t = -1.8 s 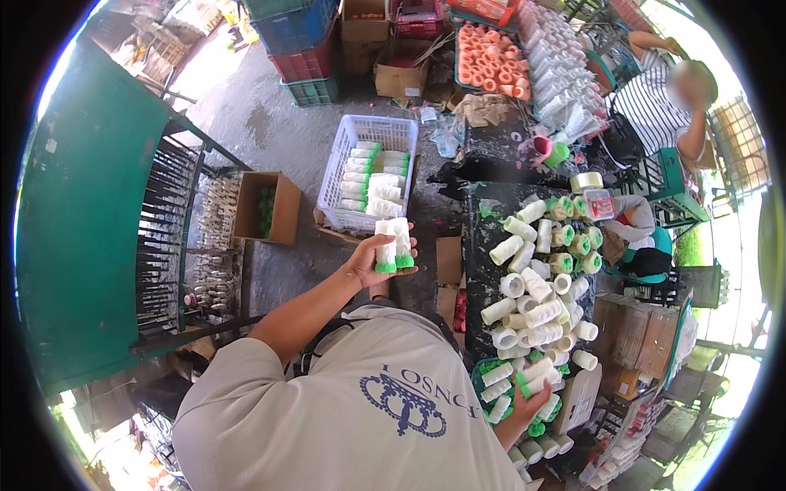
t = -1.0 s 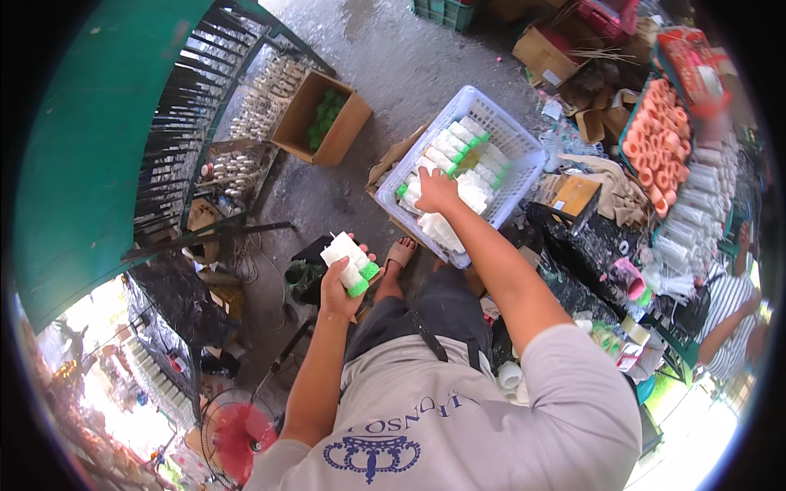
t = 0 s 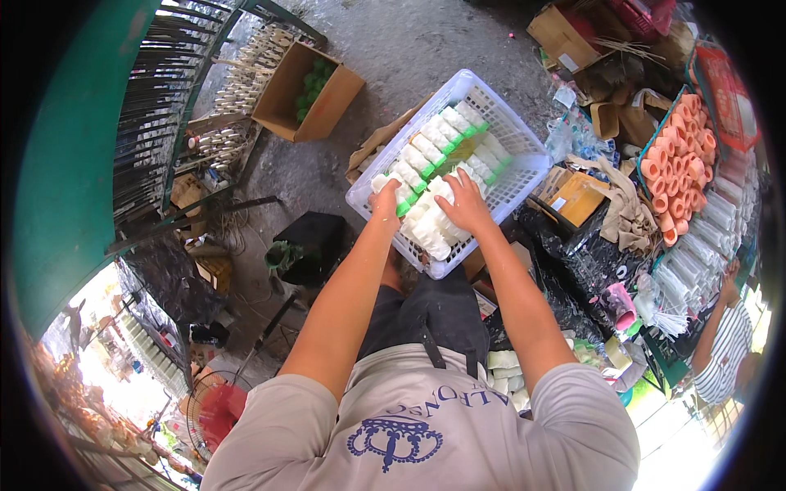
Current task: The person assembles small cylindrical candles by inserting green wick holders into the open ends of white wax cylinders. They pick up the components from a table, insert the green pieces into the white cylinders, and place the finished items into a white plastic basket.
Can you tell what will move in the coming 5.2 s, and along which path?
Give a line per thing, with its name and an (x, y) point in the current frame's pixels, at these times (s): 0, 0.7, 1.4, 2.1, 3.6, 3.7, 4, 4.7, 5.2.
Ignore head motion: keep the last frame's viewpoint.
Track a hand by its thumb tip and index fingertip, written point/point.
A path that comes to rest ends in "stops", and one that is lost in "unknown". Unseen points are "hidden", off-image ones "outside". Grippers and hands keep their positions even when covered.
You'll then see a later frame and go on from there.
white candle with green base: hidden hidden hidden hidden (463, 401) (462, 401) (456, 408) (429, 391) (418, 390)
left hand: (398, 182)/(387, 188) (407, 188)/(374, 196) (451, 186)/(441, 173) (466, 185)/(463, 164) (459, 403)/(473, 396) (459, 402)/(473, 395) (456, 412)/(462, 401) (424, 397)/(429, 389) (415, 398)/(421, 390)
right hand: (437, 199)/(446, 177) (432, 215)/(448, 186) (468, 193)/(481, 170) (459, 381)/(470, 376) (408, 407)/(424, 415) (406, 408)/(421, 416) (402, 408)/(417, 417) (433, 427)/(436, 431) (443, 427)/(445, 430)

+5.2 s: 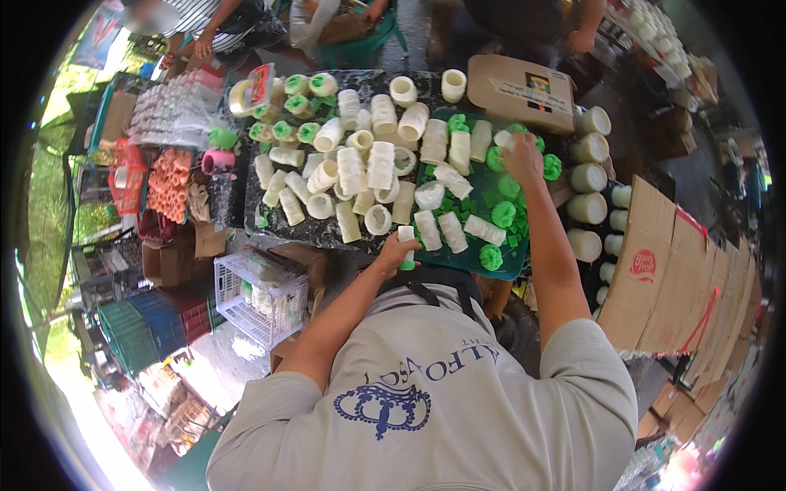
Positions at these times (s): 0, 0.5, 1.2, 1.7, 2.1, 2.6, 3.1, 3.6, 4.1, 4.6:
white candle with green base: (407, 245) (415, 245) (441, 231) (444, 231) (424, 237) (322, 259) (246, 341) (263, 365) (263, 339) (265, 335)
white ribbed candle: (507, 141) (519, 211) (472, 239) (472, 239) (474, 238) (428, 220) (244, 313) (207, 311) (241, 275) (263, 266)
white ribbed candle: (453, 232) (453, 232) (453, 232) (453, 232) (450, 233) (394, 222) (236, 327) (211, 329) (242, 284) (267, 272)
white ribbed candle: (427, 230) (427, 230) hidden hidden hidden (332, 258) (245, 335) (255, 355) (252, 332) (255, 328)
left hand: (419, 244)/(416, 235) (428, 247)/(427, 238) (452, 235)/(451, 227) (455, 229)/(455, 226) (430, 233)/(436, 227) (314, 257)/(332, 239) (235, 341)/(238, 323) (255, 370)/(252, 356) (256, 345)/(254, 335) (257, 340)/(257, 329)
right hand: (503, 149)/(515, 138) (522, 210)/(512, 189) (479, 265)/(470, 236) (479, 265)/(472, 239) (477, 262)/(474, 236) (425, 217)/(423, 198) (241, 294)/(226, 298) (199, 311)/(209, 317) (244, 282)/(247, 282) (271, 268)/(265, 269)

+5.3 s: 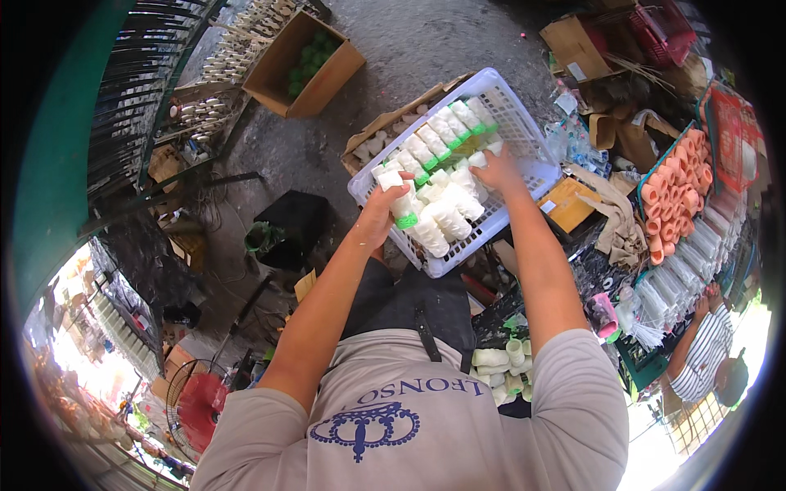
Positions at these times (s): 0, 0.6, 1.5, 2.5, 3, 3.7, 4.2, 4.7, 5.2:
white candle with green base: (397, 199) (421, 199) (409, 164) (417, 158) stops
white ribbed candle: (411, 200) (456, 199) (512, 167) (501, 148) (495, 148) hidden hidden hidden hidden
pair of white ribbed candles: hidden hidden hidden (411, 208) (409, 215) (426, 209) (433, 224) (426, 222) (422, 225)
left hand: (404, 185)/(411, 175) (427, 188)/(432, 181) (419, 155)/(391, 167) (419, 185)/(419, 188) (414, 193)/(415, 197) (431, 199)/(441, 194) (425, 215)/(445, 214) (420, 218)/(438, 214) (415, 223)/(431, 220)
right hand: (472, 169)/(484, 148) (452, 179)/(446, 169) (497, 165)/(520, 156) (496, 152)/(511, 147) (491, 158)/(510, 148) (489, 181)/(492, 169) (489, 154)/(486, 147) (496, 162)/(482, 149) (492, 161)/(481, 149)

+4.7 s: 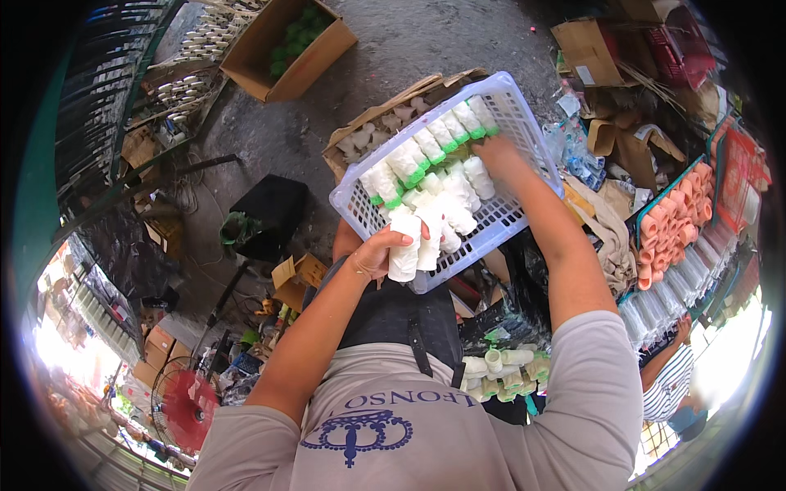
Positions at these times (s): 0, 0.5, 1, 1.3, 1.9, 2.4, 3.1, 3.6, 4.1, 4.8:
white candle with green base: hidden hidden hidden hidden (492, 148) (512, 148) (461, 121) stops
right hand: (491, 166)/(477, 149) (487, 164)/(476, 149) (495, 173)/(479, 154) (492, 168)/(480, 156) (496, 164)/(495, 159) (514, 159)/(520, 143) (481, 117)/(490, 121) (488, 116)/(491, 128) (482, 118)/(494, 127) (474, 154)/(485, 156)

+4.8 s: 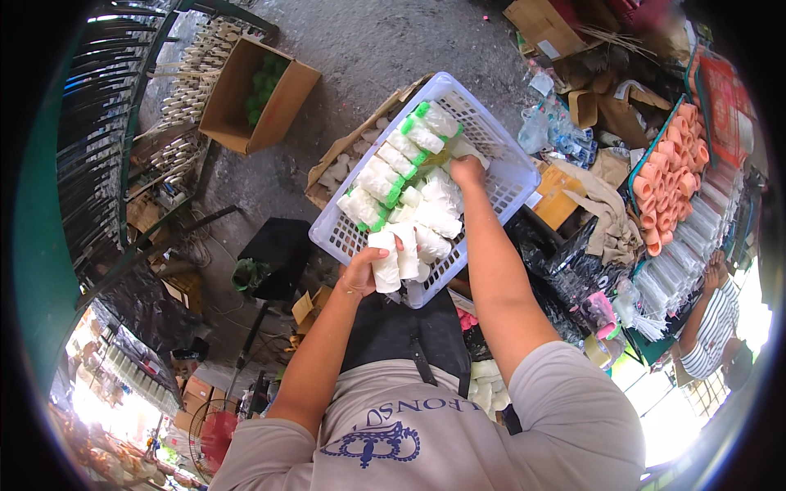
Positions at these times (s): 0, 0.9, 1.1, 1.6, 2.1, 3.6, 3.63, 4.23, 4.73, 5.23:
pair of white ribbed candles: (393, 257) (398, 262) (398, 262) (397, 260) (396, 257) (397, 256) (396, 256) (380, 247) (390, 245) (381, 242)
white candle with green base: (457, 166) (459, 163) (411, 152) (404, 154) stops
white ribbed candle: hidden hidden hidden hidden hidden (417, 204) (416, 204) (415, 229) (440, 183) (446, 192)
left hand: (383, 253)/(401, 248) (397, 261)/(411, 254) (397, 260)/(410, 253) (392, 258)/(406, 252) (391, 256)/(406, 250) (393, 254)/(406, 249) (393, 254)/(407, 249) (371, 243)/(386, 233) (389, 227)/(399, 224) (378, 227)/(387, 222)
right hand: (452, 159)/(465, 159) (463, 153)/(477, 154) (430, 149)/(430, 152) (453, 185)/(462, 165) (473, 168)/(478, 149) (413, 197)/(418, 180) (408, 200)/(413, 182) (413, 244)/(428, 217) (440, 196)/(445, 170) (405, 214)/(409, 197)

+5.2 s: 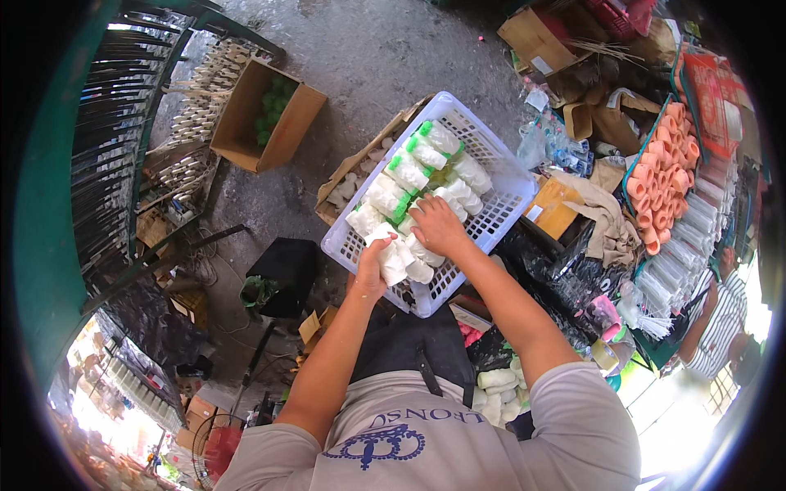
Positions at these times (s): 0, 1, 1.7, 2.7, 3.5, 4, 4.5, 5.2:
pair of white ribbed candles: (389, 254) (362, 248) (363, 248) (361, 250) (372, 289) (367, 279) (366, 268) (377, 206)
left hand: (386, 239)/(395, 235) (354, 236)/(365, 229) (354, 236)/(365, 229) (352, 241)/(363, 232) (359, 290)/(375, 277) (353, 280)/(369, 265) (359, 265)/(369, 253) (378, 206)/(355, 212)
right hand: (411, 228)/(414, 211) (411, 230)/(420, 218) (399, 250)/(414, 234) (387, 267)/(396, 256) (369, 246)/(372, 225) (358, 241)/(358, 217) (367, 224)/(372, 208) (395, 196)/(396, 172)

